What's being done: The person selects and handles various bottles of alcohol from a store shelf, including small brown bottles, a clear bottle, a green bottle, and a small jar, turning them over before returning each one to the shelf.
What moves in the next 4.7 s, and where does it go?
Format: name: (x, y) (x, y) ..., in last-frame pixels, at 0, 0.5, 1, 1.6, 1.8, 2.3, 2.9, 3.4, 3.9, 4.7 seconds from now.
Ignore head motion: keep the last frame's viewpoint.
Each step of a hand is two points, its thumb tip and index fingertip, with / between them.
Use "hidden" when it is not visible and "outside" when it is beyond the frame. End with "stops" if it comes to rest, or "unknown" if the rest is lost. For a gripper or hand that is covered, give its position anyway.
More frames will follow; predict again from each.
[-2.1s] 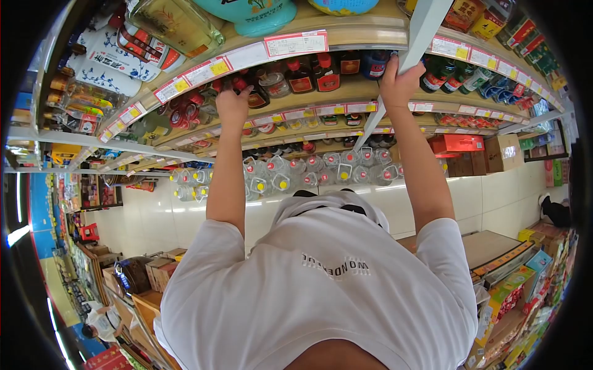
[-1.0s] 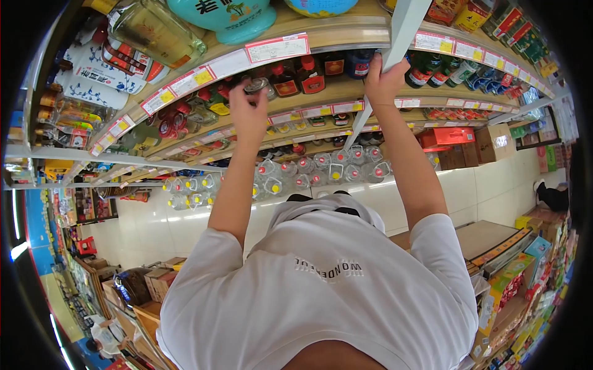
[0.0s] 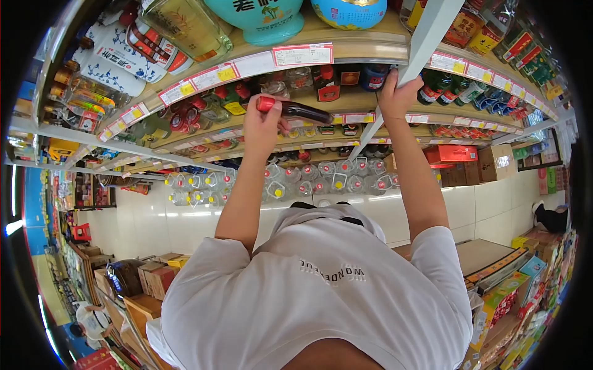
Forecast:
small brown bottle with red cap and red label: (296, 110) (273, 149) (344, 104) (358, 84) stops
left hand: (278, 103)/(277, 100) (274, 122)/(283, 117) (334, 89)/(326, 87) (364, 76)/(350, 68) (364, 79)/(349, 68) (363, 80)/(349, 66) (328, 107)/(312, 94) (358, 90)/(341, 77) (360, 83)/(351, 75) (338, 96)/(321, 87)

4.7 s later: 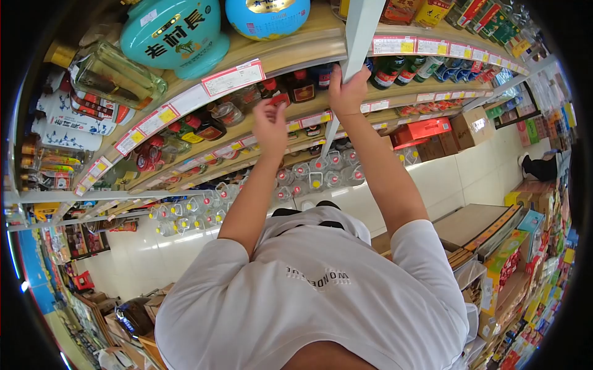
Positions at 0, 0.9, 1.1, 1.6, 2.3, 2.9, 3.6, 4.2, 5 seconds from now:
small clear glass jar: (228, 113) (228, 113) (228, 113) (224, 113) (245, 116) (250, 102) stops
left hand: (286, 105)/(267, 100) (272, 102)/(257, 95) (273, 104)/(257, 96) (229, 111)/(209, 110) (241, 113)/(230, 111) (245, 98)/(237, 96) (228, 120)/(213, 122) (203, 119)/(190, 121) (191, 101)/(180, 93)

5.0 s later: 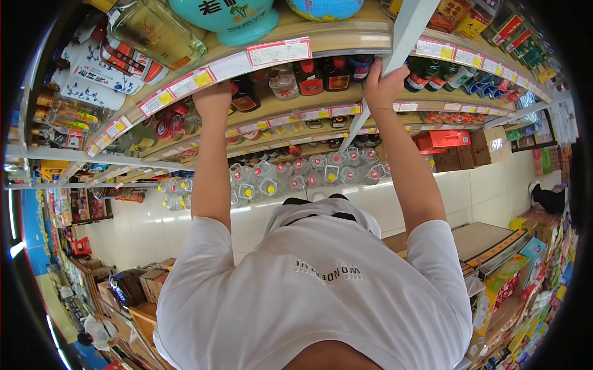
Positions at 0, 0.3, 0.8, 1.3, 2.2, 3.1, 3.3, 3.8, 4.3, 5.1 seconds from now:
green bottle with red cap and yellow label: hidden hidden hidden hidden hidden hidden hidden (206, 109) (213, 124) (199, 174)
left hand: (226, 71)/(215, 63) (227, 68)/(223, 57) (226, 68)/(222, 56) (227, 73)/(218, 63) (234, 81)/(228, 78) (206, 93)/(199, 90) (208, 93)/(200, 89) (213, 103)/(199, 101) (217, 115)/(205, 115) (179, 171)/(180, 173)

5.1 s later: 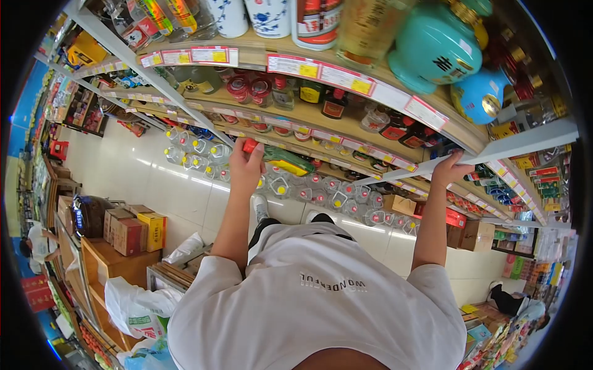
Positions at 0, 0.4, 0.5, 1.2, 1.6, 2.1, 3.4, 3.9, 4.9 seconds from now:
green bottle with red cap and yellow label: (283, 159) (243, 150) (236, 144) (191, 132) (196, 128) (194, 108) (219, 86) stops
left hand: (261, 144)/(257, 146) (217, 130)/(220, 133) (210, 124)/(214, 126) (186, 118)/(192, 114) (186, 122)/(192, 121) (164, 97)/(168, 100) (215, 80)/(209, 71) (228, 99)/(220, 88) (246, 102)/(243, 87)
right hand: (460, 151)/(466, 156) (458, 148)/(465, 158) (456, 147)/(465, 160) (453, 150)/(466, 163) (453, 148)/(464, 166) stops

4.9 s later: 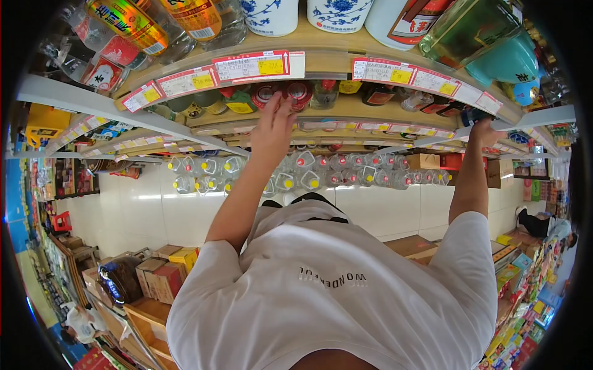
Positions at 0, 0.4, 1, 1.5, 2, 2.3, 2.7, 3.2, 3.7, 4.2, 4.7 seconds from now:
left hand: (294, 116)/(288, 99) (303, 110)/(299, 96) (323, 101)/(308, 82) (338, 91)/(324, 76) (350, 113)/(338, 96) (368, 114)/(361, 104) (364, 105)/(357, 97) (363, 101)/(357, 93) (378, 75)/(377, 64) (390, 65)/(383, 65) (401, 67)/(396, 68)

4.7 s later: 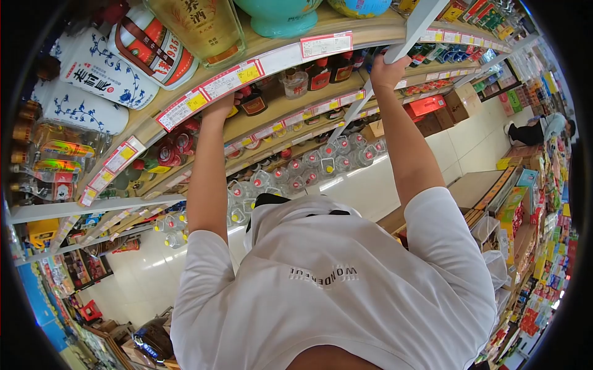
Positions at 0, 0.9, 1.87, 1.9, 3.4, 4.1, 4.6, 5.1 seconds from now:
left hand: (237, 74)/(239, 75) (235, 82)/(233, 81) (228, 86)/(224, 77) (231, 87)/(226, 77) (230, 77)/(225, 69) (225, 91)/(216, 88) (255, 107)/(234, 106) (254, 106)/(235, 104)

